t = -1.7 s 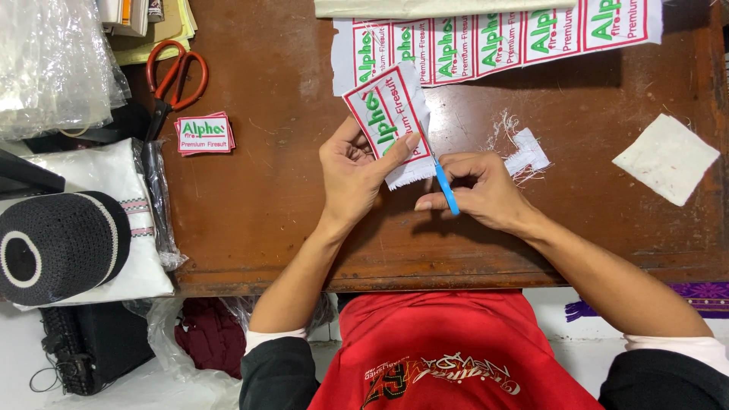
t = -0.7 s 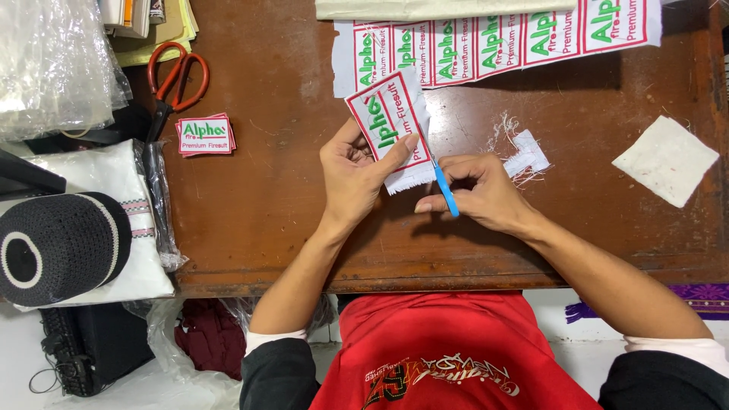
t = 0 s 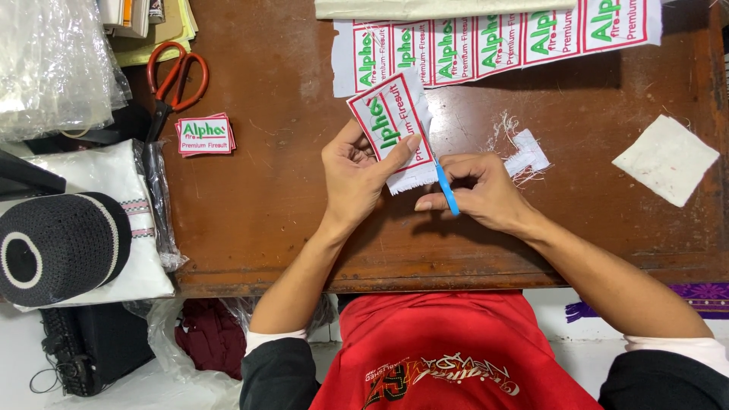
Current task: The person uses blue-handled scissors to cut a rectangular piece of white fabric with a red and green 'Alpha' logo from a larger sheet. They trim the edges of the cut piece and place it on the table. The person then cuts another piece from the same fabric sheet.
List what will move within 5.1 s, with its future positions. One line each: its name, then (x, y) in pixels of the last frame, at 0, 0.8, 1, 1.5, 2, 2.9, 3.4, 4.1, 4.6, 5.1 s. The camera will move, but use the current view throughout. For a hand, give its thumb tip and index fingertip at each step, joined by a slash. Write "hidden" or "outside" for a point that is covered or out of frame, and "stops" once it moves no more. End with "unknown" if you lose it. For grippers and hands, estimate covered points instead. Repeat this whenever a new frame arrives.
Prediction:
white fabric Alpha logo patch: (392, 130) (390, 133) (393, 136) (391, 135) (394, 136) (393, 139) (395, 141) (398, 144) stops

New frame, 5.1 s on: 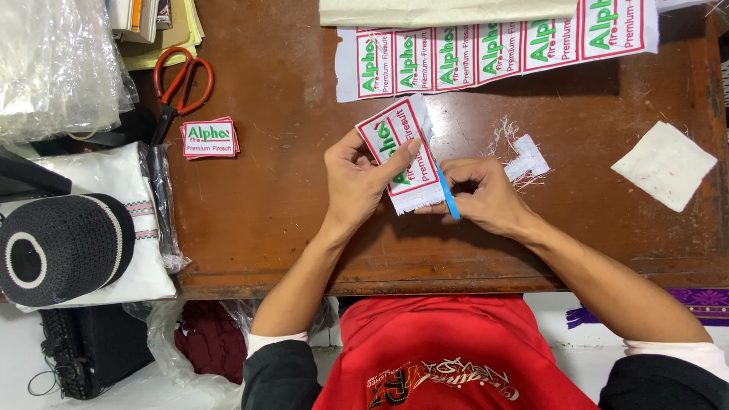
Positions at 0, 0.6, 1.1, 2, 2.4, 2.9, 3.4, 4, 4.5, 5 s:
white fabric Alpha logo patch: (398, 150) (396, 151) (399, 153) (400, 154) (400, 154) (400, 159) (399, 159) (402, 160) stops
right hand: (410, 217)/(434, 213) (414, 214)/(442, 217) (420, 209)/(448, 213) stops

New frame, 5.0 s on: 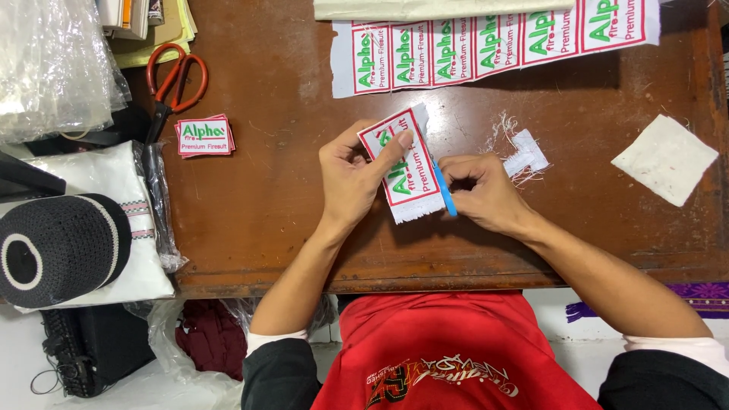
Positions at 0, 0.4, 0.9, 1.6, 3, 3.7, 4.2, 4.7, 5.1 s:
white fabric Alpha logo patch: (400, 162) (401, 164) (404, 169) (404, 171) (404, 174) (407, 176) (408, 179) (407, 182) (409, 185)
left hand: (408, 141)/(398, 129) (414, 144)/(401, 136) (414, 145)/(404, 135) stops

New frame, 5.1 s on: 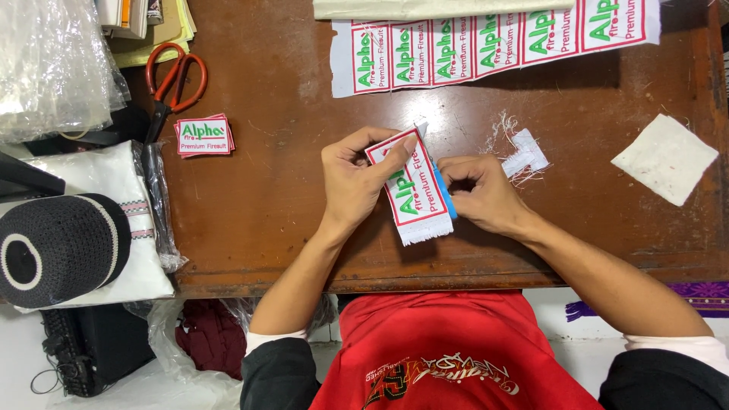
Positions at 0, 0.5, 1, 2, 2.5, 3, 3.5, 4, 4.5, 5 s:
blue-handled scissors: (440, 179) (440, 178) (441, 178) (451, 161) (447, 165) (479, 140) (536, 107) (451, 163) (432, 179) (434, 177)
white fabric Alpha logo patch: (409, 184) (410, 187) (411, 190) (394, 173) (382, 157) (407, 180) (448, 104) (367, 128) (358, 137) (362, 140)
left hand: (415, 144)/(408, 136) (416, 146)/(409, 139) (418, 147)/(412, 140) (403, 135)/(394, 125) (400, 139)/(385, 111) (428, 174)/(425, 134) (441, 184)/(424, 116) (419, 129)/(400, 114) (408, 131)/(397, 125) (411, 135)/(403, 128)
right hand: (419, 200)/(446, 207) (418, 200)/(445, 206) (418, 199)/(444, 205) (422, 188)/(447, 201) (421, 187)/(442, 197) (437, 154)/(455, 154) (477, 124)/(498, 140) (421, 192)/(434, 184) (408, 212)/(426, 211) (407, 207)/(432, 212)

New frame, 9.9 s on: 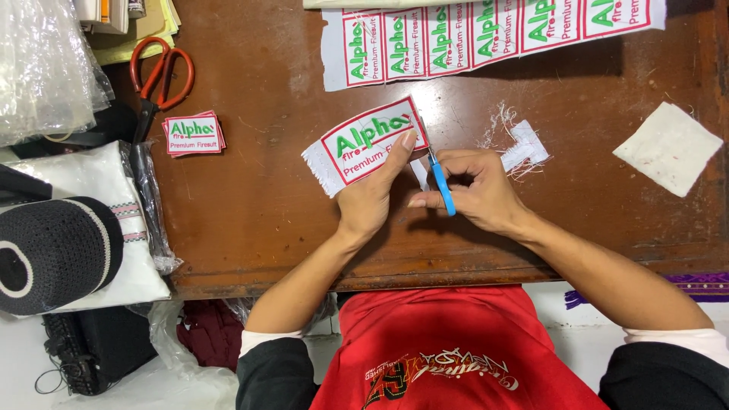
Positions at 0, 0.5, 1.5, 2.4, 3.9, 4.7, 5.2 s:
left hand: (421, 136)/(406, 128) (419, 132)/(408, 125) (424, 142)/(409, 128) (429, 147)/(412, 132) (428, 146)/(412, 131) (430, 148)/(413, 133) (432, 150)/(416, 134)

